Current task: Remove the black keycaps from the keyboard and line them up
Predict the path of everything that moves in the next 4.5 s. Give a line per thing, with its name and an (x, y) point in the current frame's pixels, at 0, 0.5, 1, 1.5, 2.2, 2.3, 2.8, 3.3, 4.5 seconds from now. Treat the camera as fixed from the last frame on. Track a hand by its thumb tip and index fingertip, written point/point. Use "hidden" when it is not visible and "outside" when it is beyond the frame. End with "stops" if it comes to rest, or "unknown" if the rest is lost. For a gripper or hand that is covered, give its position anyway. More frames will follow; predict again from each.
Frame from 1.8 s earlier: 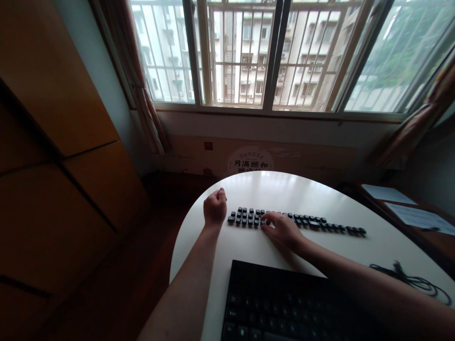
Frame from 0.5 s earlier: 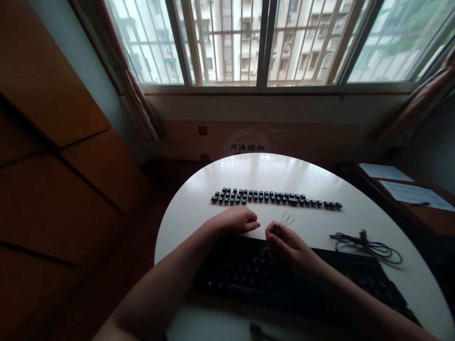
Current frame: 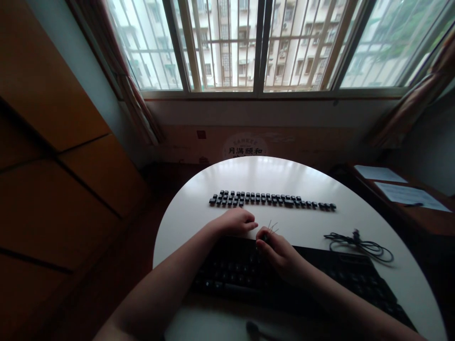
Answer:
wire keycap puller: (266, 236) (263, 241) (263, 251) (276, 224) (282, 230) (281, 231) (279, 241) (277, 240) hidden
black keycap: hidden hidden hidden (258, 227) (252, 216) (251, 215) (260, 222) (269, 230) (253, 204)
left hand: (256, 226)/(248, 232) (257, 228)/(249, 232) (256, 228)/(248, 232) (258, 214)/(253, 230) (256, 222)/(248, 228) (252, 218)/(246, 224) (264, 231)/(253, 240) (262, 233)/(255, 242) (248, 244)/(238, 242)
right hand: (256, 242)/(259, 248) (254, 251)/(257, 256) (251, 264)/(255, 264) (272, 224)/(270, 226) (282, 226)/(273, 231) (282, 225)/(274, 230) (266, 237)/(258, 229) (262, 235)/(259, 231) (256, 207)/(253, 206)

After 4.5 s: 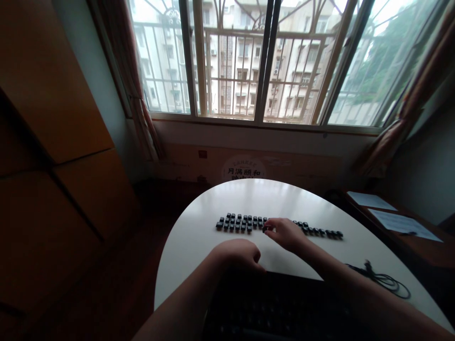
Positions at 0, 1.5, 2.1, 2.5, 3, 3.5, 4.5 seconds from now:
wire keycap puller: hidden hidden hidden hidden (299, 253) (301, 274) (293, 292)
black keycap: (265, 228) (255, 230) stops
right hand: (268, 232)/(264, 230) (261, 236)/(253, 230) (262, 236)/(253, 229) (264, 225)/(255, 222) (296, 261)/(285, 253) (290, 280)/(290, 286) (284, 303)/(289, 307)

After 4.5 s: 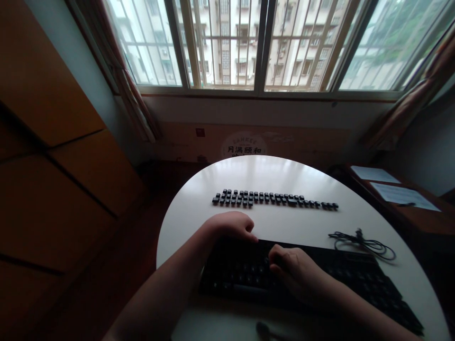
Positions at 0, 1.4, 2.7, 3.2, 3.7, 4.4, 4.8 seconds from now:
wire keycap puller: (279, 257) (290, 242) (291, 249) (291, 252) (292, 252) (293, 249) hidden
black keycap: hidden (268, 229) hidden hidden hidden (277, 239) (294, 232)
left hand: (257, 243)/(246, 239) (266, 238)/(260, 235) (283, 253)/(276, 255) (283, 254)/(283, 255) (281, 247)/(281, 253) (277, 237)/(263, 243) (268, 240)/(257, 242)
right hand: (271, 266)/(275, 269) (285, 246)/(279, 245) (288, 249)/(281, 244) (283, 250)/(278, 243) (282, 248)/(279, 241) (280, 245)/(277, 238) (301, 239)/(294, 233)

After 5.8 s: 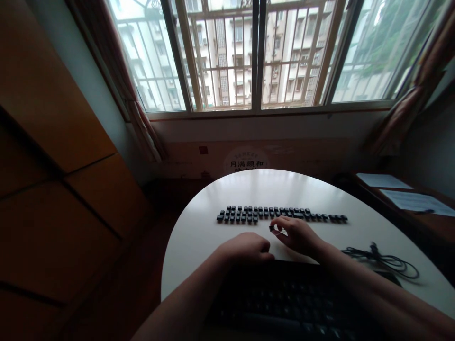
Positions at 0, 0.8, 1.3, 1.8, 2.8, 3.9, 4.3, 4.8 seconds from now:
black keycap: (272, 228) (270, 229) (266, 227) (262, 224) stops
right hand: (276, 231)/(273, 229) (278, 229)/(272, 226) (276, 234)/(265, 227) (274, 233)/(262, 221) (273, 234)/(261, 222) (272, 234)/(261, 219) (276, 219)/(267, 213) (322, 246)/(314, 246)

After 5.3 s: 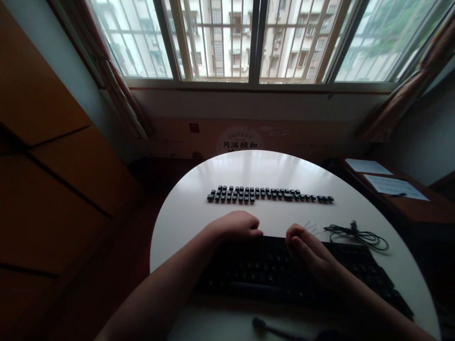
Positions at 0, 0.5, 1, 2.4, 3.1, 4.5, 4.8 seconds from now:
wire keycap puller: (300, 236) (292, 239) (292, 248) (294, 235) (306, 236) (290, 259) (290, 260)
left hand: (263, 236)/(252, 236) (262, 236)/(253, 236) (262, 235)/(252, 236) (270, 226)/(260, 231) (264, 229)/(259, 232) (279, 254)/(269, 255) (281, 257)/(274, 258)
right hand: (292, 237)/(290, 245) (284, 243)/(282, 249) (278, 256)/(280, 259) (295, 241)/(290, 241) (308, 235)/(305, 246) (284, 252)/(277, 247) (281, 252)/(274, 245)

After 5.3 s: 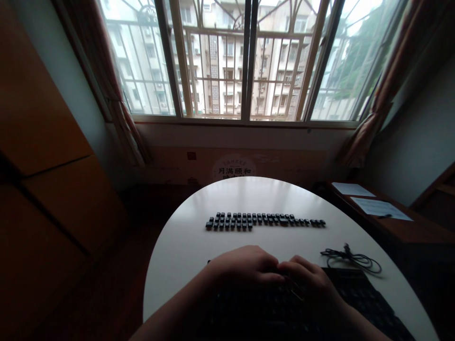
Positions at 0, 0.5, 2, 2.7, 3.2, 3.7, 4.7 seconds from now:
black keycap: hidden (300, 230) (265, 235) (262, 234) (260, 232) (257, 229) (256, 228)
left hand: (284, 285)/(277, 285) (276, 275)/(267, 276) (270, 267)/(270, 266) stops
right hand: (286, 278)/(278, 272) (309, 237)/(302, 229) (268, 238)/(267, 235) (266, 236)/(261, 230) (266, 236)/(259, 233) (265, 238)/(255, 227) (264, 238)/(256, 226)

